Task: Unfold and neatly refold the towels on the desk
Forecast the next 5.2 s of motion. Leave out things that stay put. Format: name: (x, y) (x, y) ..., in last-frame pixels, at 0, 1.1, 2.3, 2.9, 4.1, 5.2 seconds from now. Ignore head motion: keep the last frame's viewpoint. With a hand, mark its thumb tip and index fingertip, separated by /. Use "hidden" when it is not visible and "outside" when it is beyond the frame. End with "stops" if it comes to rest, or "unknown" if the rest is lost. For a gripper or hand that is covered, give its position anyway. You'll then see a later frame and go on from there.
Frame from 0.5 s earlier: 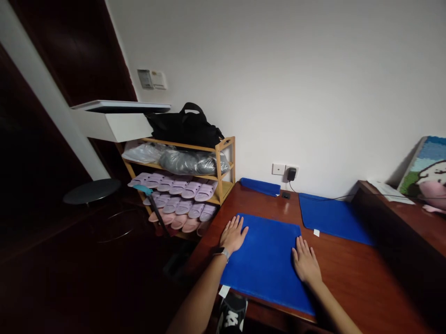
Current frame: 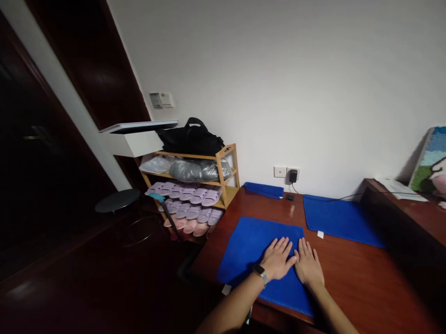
left hand: (294, 255)/(291, 239) (247, 242)/(241, 230) (246, 255)/(240, 240) (263, 254)/(259, 238) (239, 265)/(234, 248) (250, 242)/(244, 229)
right hand: (296, 253)/(300, 240) (295, 267)/(301, 253) (297, 268)/(302, 255) (295, 284)/(301, 266) (295, 261)/(301, 248) (295, 254)/(300, 242)

